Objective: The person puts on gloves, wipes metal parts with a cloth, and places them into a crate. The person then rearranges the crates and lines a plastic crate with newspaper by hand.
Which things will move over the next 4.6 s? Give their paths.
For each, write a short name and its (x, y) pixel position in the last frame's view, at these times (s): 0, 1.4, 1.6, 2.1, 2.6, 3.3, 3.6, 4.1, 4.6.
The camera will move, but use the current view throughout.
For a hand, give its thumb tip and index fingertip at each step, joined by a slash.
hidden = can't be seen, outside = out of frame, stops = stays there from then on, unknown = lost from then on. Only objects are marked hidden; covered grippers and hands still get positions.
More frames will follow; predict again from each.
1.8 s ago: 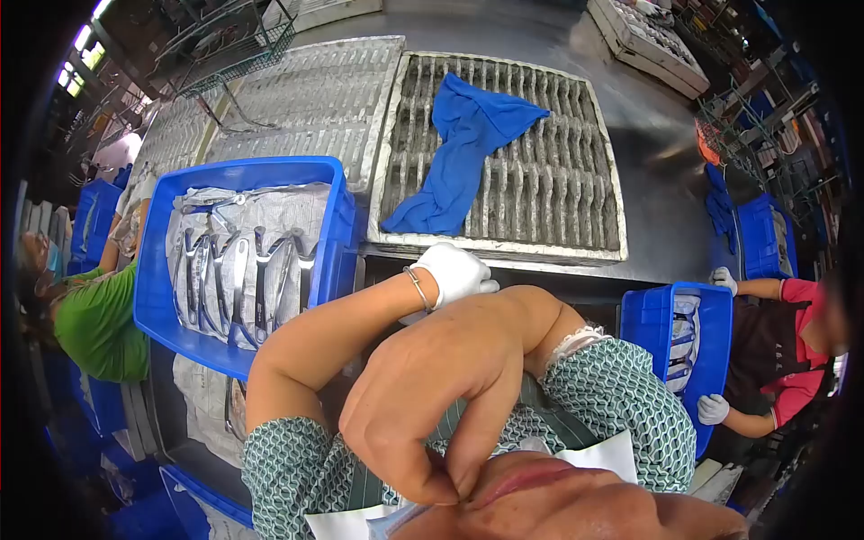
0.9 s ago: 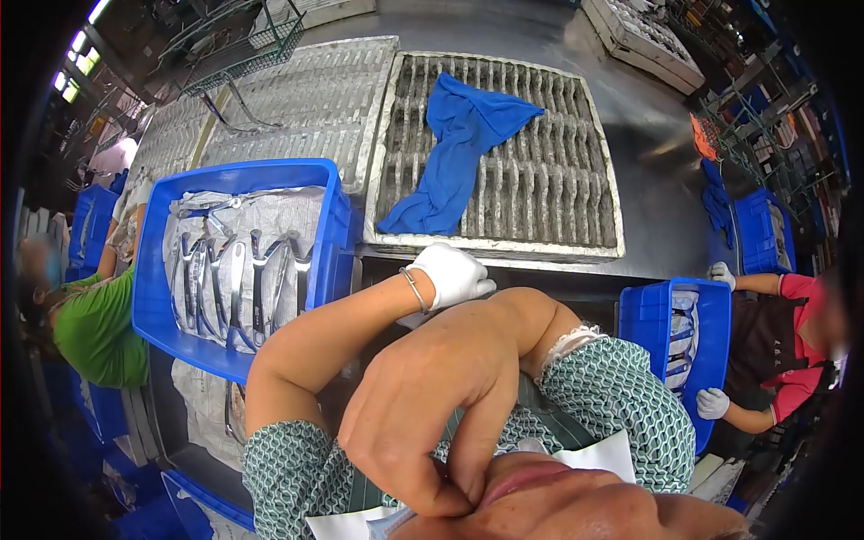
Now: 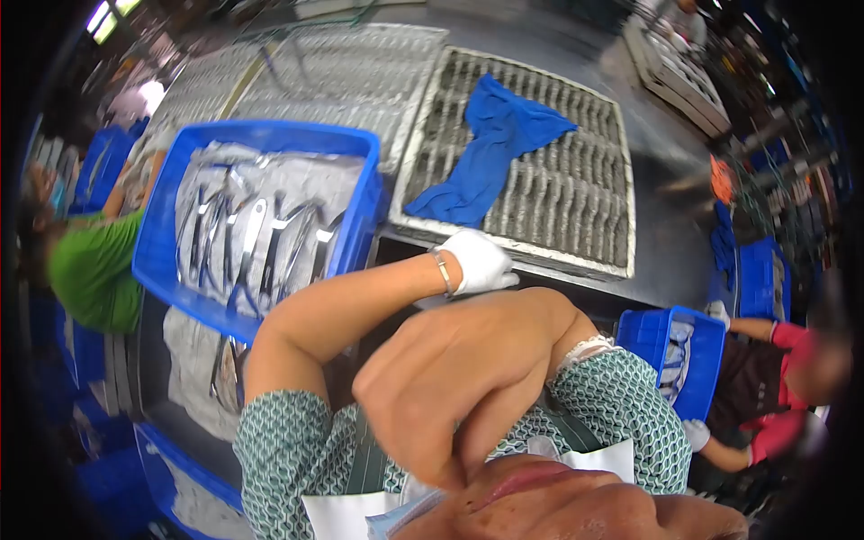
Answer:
right hand: (465, 485)/(443, 475) (707, 479)/(523, 521) (701, 491)/(523, 511) (449, 498)/(408, 475) (385, 479)/(354, 468) (643, 474)/(454, 501) (639, 455)/(548, 469) (571, 457)/(541, 447) (566, 466)/(495, 461)

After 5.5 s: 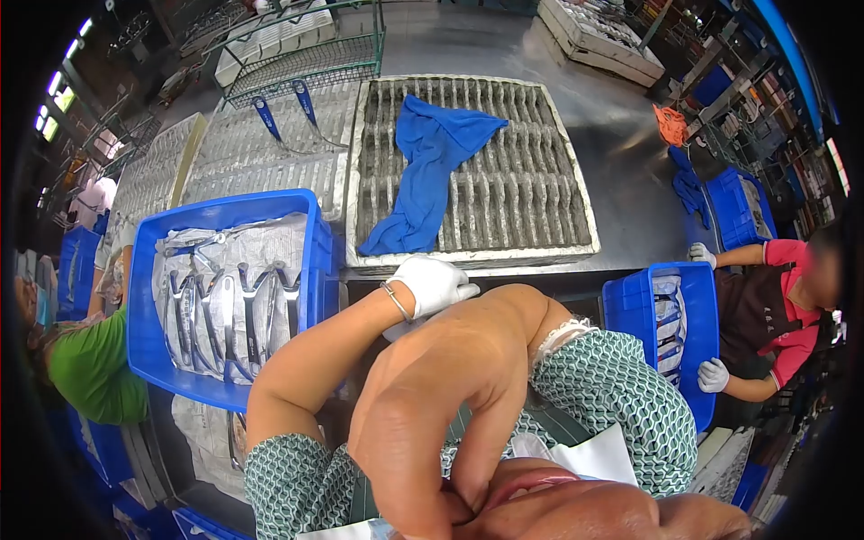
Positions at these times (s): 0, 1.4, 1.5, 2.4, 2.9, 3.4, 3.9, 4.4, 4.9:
right hand: (492, 511)/(368, 503) (435, 494)/(365, 495) (446, 488)/(378, 488) (488, 483)/(390, 488) (465, 493)/(372, 482) (472, 495)/(378, 485) (472, 488)/(383, 475) (463, 481)/(395, 473) (467, 453)/(443, 462)

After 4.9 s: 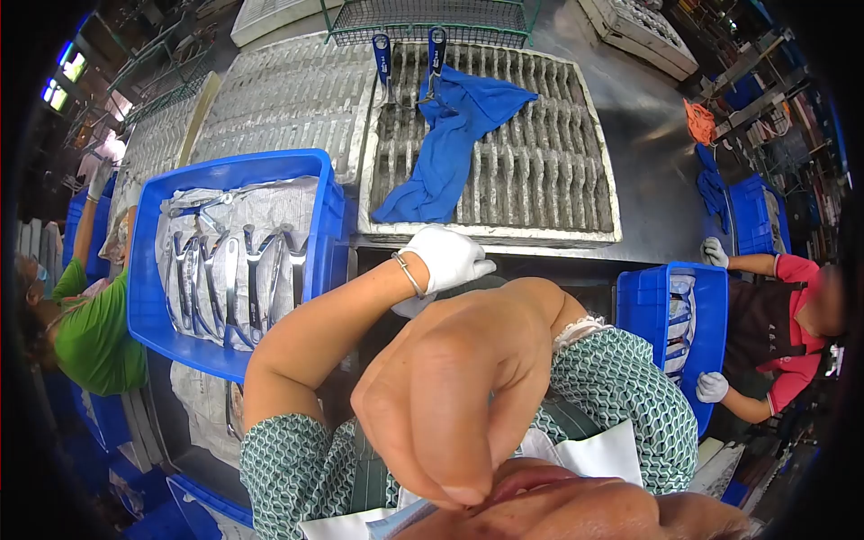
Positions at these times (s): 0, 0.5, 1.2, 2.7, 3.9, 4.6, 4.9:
left hand: (491, 269)/(468, 267) (491, 270)/(468, 269) (491, 270)/(469, 267) (490, 270)/(467, 267) (481, 247)/(464, 243) (472, 234)/(454, 235) (475, 236)/(455, 228)
right hand: (496, 491)/(467, 502) (496, 495)/(454, 496) (476, 509)/(395, 510) (454, 533)/(406, 539) (232, 487)/(227, 489) (295, 412)/(260, 410) (304, 400)/(278, 405)

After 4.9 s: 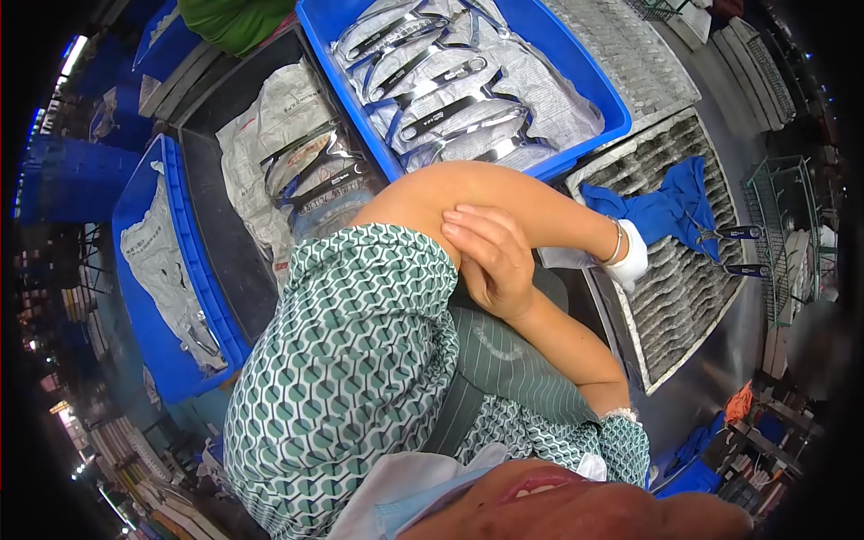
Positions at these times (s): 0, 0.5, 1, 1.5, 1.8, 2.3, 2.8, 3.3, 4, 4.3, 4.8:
left hand: (631, 291)/(623, 268) (636, 297)/(619, 278) (627, 303)/(610, 283) stops
right hand: (456, 246)/(446, 226) (451, 244)/(455, 227) (464, 259)/(470, 234) (374, 197)/(358, 197) (407, 194)/(399, 197) (446, 212)/(457, 211) (439, 220)/(452, 228) (435, 223)/(460, 232) (440, 236)/(462, 246) (439, 251)/(468, 260) (444, 252)/(475, 261)

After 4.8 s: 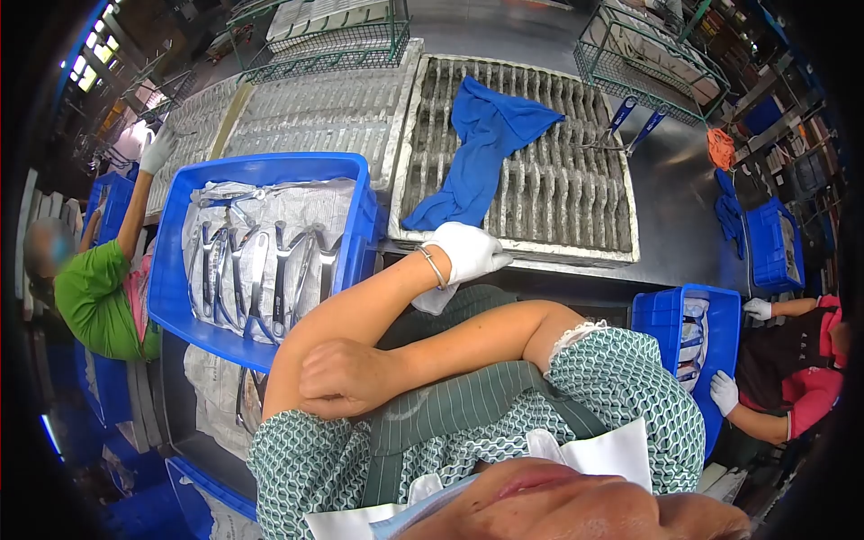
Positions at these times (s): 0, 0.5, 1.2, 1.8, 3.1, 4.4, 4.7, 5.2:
right hand: (308, 409)/(332, 393) (309, 408)/(332, 394) (308, 408)/(333, 393) (309, 408)/(335, 393) (411, 480)/(386, 483) (392, 496)/(318, 499) (459, 505)/(366, 527) (504, 536)/outside

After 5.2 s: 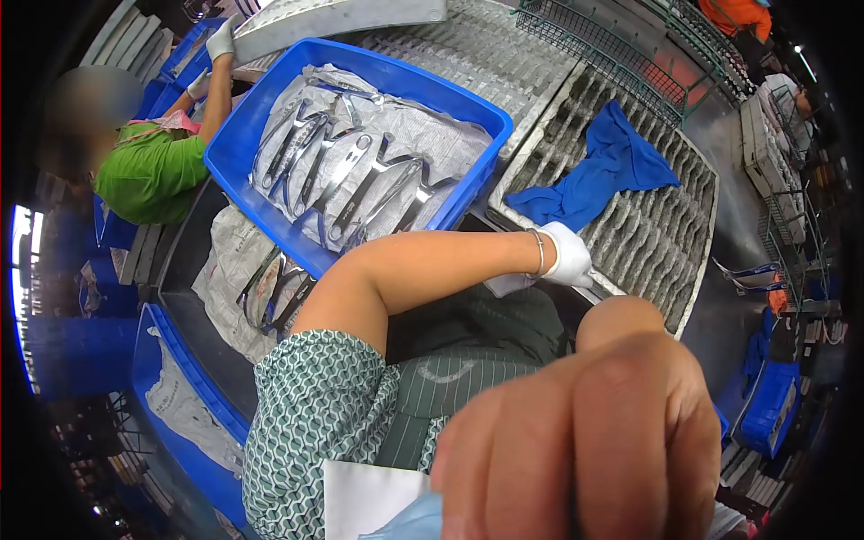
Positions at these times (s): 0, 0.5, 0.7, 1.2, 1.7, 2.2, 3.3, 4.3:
right hand: (688, 513)/outside (747, 459)/outside (718, 444)/(620, 534) (708, 378)/(505, 489) (436, 495)/(388, 481) (360, 336)/(340, 303) (380, 330)/(365, 303) (384, 337)/(367, 310)

